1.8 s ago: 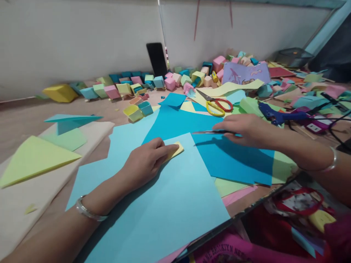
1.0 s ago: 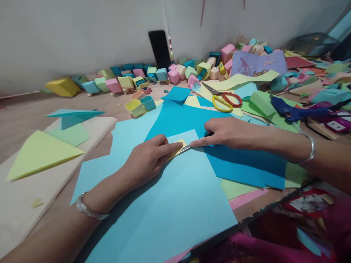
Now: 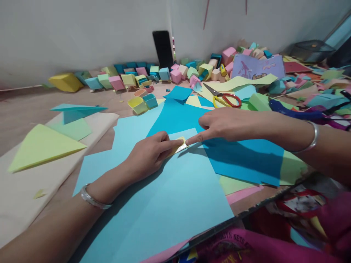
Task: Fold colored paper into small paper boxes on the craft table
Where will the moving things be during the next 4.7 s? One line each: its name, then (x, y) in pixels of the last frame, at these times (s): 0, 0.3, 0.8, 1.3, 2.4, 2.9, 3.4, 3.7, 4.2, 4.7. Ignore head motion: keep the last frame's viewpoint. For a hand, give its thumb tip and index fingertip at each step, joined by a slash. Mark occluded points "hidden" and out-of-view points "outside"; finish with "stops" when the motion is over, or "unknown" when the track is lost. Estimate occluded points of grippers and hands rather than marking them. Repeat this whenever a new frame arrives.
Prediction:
small folded yellow paper: (178, 147) (177, 148) (178, 148) (175, 150) (176, 145) (178, 146) (178, 145) (176, 146) (166, 153) (173, 149)
slim silver craft knife: (184, 148) (184, 150) (226, 126) (240, 127) stops
left hand: (172, 149)/(183, 142) (173, 148)/(184, 142) (172, 149)/(183, 144) (173, 151)/(178, 146) (178, 152)/(177, 142) (173, 154)/(180, 143) (173, 153)/(179, 142) (173, 154)/(179, 142) (158, 163)/(155, 126) (170, 156)/(163, 158)
right hand: (210, 128)/(191, 139) (206, 138)/(191, 145) (244, 123)/(226, 124) (179, 157)/(182, 160) (193, 153)/(188, 152) (220, 145)/(217, 149) (204, 134)/(200, 136) (184, 161)/(183, 161) (188, 161)/(182, 154) (187, 157)/(186, 158)

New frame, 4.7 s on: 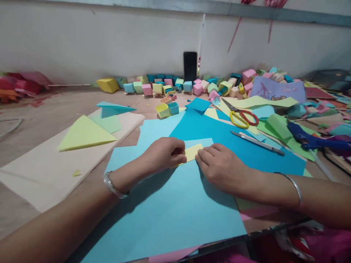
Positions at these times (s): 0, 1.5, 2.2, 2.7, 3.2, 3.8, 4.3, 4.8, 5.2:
small folded yellow paper: (190, 153) (191, 155) (187, 152) (182, 151) (181, 151) (182, 154) (185, 152) (187, 146) (187, 145)
left hand: (187, 160)/(181, 160) (193, 165)/(200, 135) (181, 161)/(191, 128) (178, 157)/(186, 127) (178, 143)/(175, 135) (177, 147)/(179, 151) (190, 176)/(181, 158) (185, 160)/(183, 162) (183, 153)/(181, 158)
right hand: (204, 163)/(201, 165) (202, 151)/(201, 155) (201, 152)/(189, 149) (201, 157)/(194, 156) (200, 152)/(195, 154) (195, 165)/(187, 154) (195, 158)/(189, 151) (196, 153)/(195, 157) (195, 148)/(197, 152)

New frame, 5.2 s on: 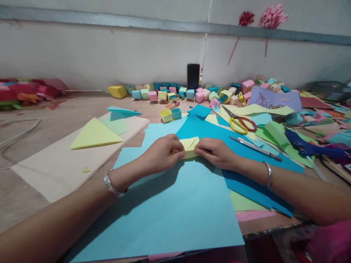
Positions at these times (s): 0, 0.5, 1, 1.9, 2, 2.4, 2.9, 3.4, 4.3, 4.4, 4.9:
small folded yellow paper: (189, 148) (189, 150) (187, 149) (188, 146) (188, 145) (191, 141) (191, 139) (193, 140) (192, 146) (194, 145) (192, 143)
left hand: (185, 154)/(182, 159) (182, 152)/(181, 150) (180, 146)/(180, 137) (189, 152)/(187, 143) (188, 151)/(187, 142) (191, 145)/(191, 145) (190, 148)/(190, 145) (190, 144)/(191, 146) (184, 149)/(189, 144) (182, 150)/(188, 143) (190, 146)/(190, 142)
right hand: (196, 151)/(197, 155) (197, 149)/(196, 147) (199, 150)/(199, 151) (197, 145)/(197, 134) (197, 144)/(198, 142) (201, 139)/(203, 139) (201, 139)/(201, 136) (199, 144)/(198, 137) (203, 144)/(199, 142) (204, 144)/(201, 142) (208, 142)/(198, 137)

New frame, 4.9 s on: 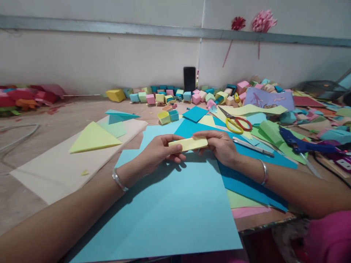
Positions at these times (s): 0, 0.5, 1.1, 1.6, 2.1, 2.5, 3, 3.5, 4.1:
small folded yellow paper: (188, 144) (186, 144) (184, 141) (190, 146) (193, 150) (194, 154) (193, 154) (194, 154) (193, 157)
left hand: (186, 147)/(187, 142) (177, 146)/(181, 143) (181, 142)/(178, 131) (185, 151)/(191, 150) (184, 153)/(195, 145) (184, 156)/(196, 146) (183, 154)/(193, 147) (188, 157)/(193, 153) (186, 158)/(193, 157)
right hand: (204, 142)/(194, 137) (200, 145)/(196, 142) (198, 145)/(196, 146) (191, 155)/(188, 152) (197, 151)/(188, 148) (200, 151)/(192, 150) (196, 156)/(191, 152) (197, 155)/(193, 154) (196, 159)/(196, 159)

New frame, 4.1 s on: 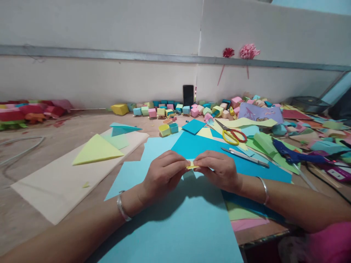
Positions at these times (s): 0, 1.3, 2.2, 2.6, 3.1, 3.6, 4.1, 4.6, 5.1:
small folded yellow paper: (192, 167) (189, 164) (188, 150) (189, 151) (193, 161) (195, 167) (197, 162) (196, 161) (197, 165)
left hand: (186, 168)/(192, 168) (190, 165)/(187, 157) (195, 164)/(197, 168) (181, 159)/(187, 158) (184, 169)/(192, 168) (189, 174)/(196, 182) (191, 167)/(192, 172) (186, 163)/(194, 161) (189, 165)/(195, 165)
right hand: (195, 169)/(195, 169) (199, 162)/(198, 166) (189, 175)/(191, 176) (200, 159)/(195, 152) (199, 158)/(199, 160) (200, 156)/(201, 147) (193, 169)/(193, 149) (196, 168)/(197, 164) (195, 169)/(196, 164)

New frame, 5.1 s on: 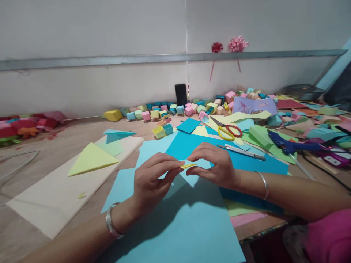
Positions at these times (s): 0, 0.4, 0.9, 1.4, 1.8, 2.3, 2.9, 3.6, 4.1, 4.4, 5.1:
small folded yellow paper: (189, 167) (187, 166) (188, 186) (193, 190) (179, 165) (178, 158) (183, 167) (184, 168) (182, 168) (186, 167) (180, 169)
left hand: (181, 167)/(186, 166) (182, 169)/(187, 167) (190, 167)/(187, 168) (188, 164)/(182, 176) (174, 149)/(167, 157) (177, 153)/(171, 160) (176, 165)/(177, 167) (176, 168)/(177, 178) (178, 171)/(179, 175) (176, 173)/(177, 177) (168, 159)/(178, 152)
right hand: (187, 171)/(188, 165) (190, 167)/(190, 168) (183, 169)/(197, 177) (184, 174)/(200, 179) (186, 167)/(196, 177) (190, 160)/(187, 162) (193, 160)/(194, 163) (194, 163)/(198, 169) (193, 177)/(195, 181) (211, 176)/(211, 183) (193, 163)/(195, 165)

